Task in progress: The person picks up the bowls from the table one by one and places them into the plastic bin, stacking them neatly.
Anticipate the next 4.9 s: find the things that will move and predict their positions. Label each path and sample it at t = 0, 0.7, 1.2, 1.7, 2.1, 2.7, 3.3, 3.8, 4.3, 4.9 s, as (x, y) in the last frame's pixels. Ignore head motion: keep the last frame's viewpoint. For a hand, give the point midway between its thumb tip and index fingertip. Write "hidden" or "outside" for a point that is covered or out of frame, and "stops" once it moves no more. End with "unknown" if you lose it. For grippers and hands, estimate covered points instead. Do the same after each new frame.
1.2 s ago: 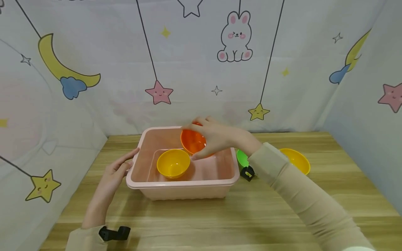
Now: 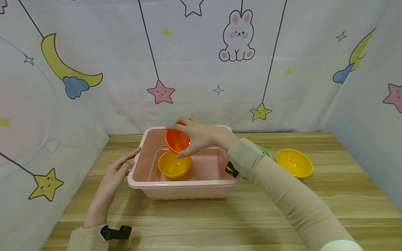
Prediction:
orange plastic bowl: (182, 139) (174, 146) (171, 150) (169, 153) (169, 156) (169, 157) (171, 159) stops
right hand: (169, 143) (162, 152) (159, 155) (157, 157) (157, 160) (157, 162) stops

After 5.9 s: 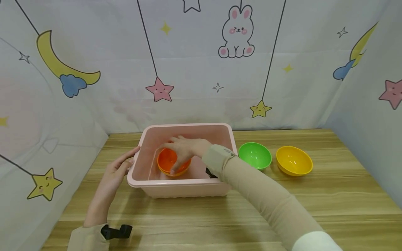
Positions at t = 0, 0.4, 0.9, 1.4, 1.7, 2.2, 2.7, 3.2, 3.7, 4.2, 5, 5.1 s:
right hand: (162, 161) (163, 156) (169, 153) (169, 152) (170, 152) (173, 153) (179, 151) (187, 148) (200, 140) (208, 134) (220, 132) (221, 132)

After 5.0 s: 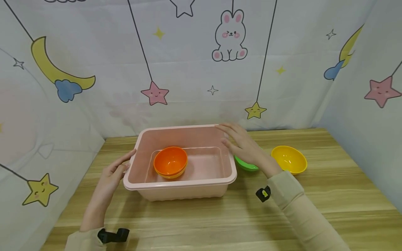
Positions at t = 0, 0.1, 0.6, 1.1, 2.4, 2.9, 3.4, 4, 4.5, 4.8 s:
right hand: (215, 133) (216, 133) (223, 135) (227, 141) (231, 153) (232, 156) stops

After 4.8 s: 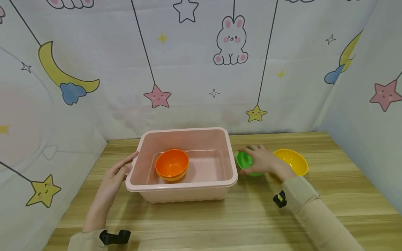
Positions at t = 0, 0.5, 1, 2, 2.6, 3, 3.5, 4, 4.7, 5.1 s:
green plastic bowl: (252, 162) (253, 162) (254, 160) (253, 153) (252, 148) (251, 144) (251, 140) (249, 137) (245, 135) (240, 134)
right hand: (235, 160) (235, 160) (235, 158) (235, 154) (235, 151) (234, 147) (234, 143) (232, 140) (227, 138) (223, 138)

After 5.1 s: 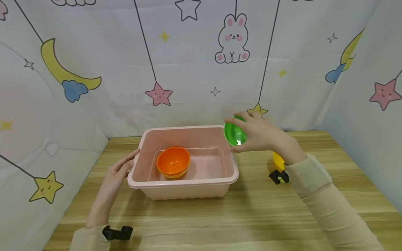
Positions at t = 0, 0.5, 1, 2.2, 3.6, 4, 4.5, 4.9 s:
green plastic bowl: (242, 132) (235, 133) (226, 134) (205, 134) (179, 139) (174, 145) (173, 148) (173, 148)
right hand: (224, 136) (217, 137) (209, 139) (188, 140) (164, 145) (160, 150) (159, 153) (160, 155)

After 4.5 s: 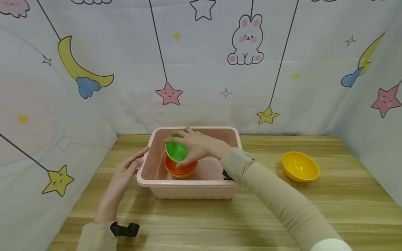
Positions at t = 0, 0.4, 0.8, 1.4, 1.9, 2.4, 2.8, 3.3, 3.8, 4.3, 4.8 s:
green plastic bowl: (182, 149) (182, 148) (182, 152) (178, 160) stops
right hand: (167, 153) (168, 154) (168, 158) (164, 164) (163, 166) (163, 167) (163, 165) (168, 161) (169, 158) (173, 156) (181, 156)

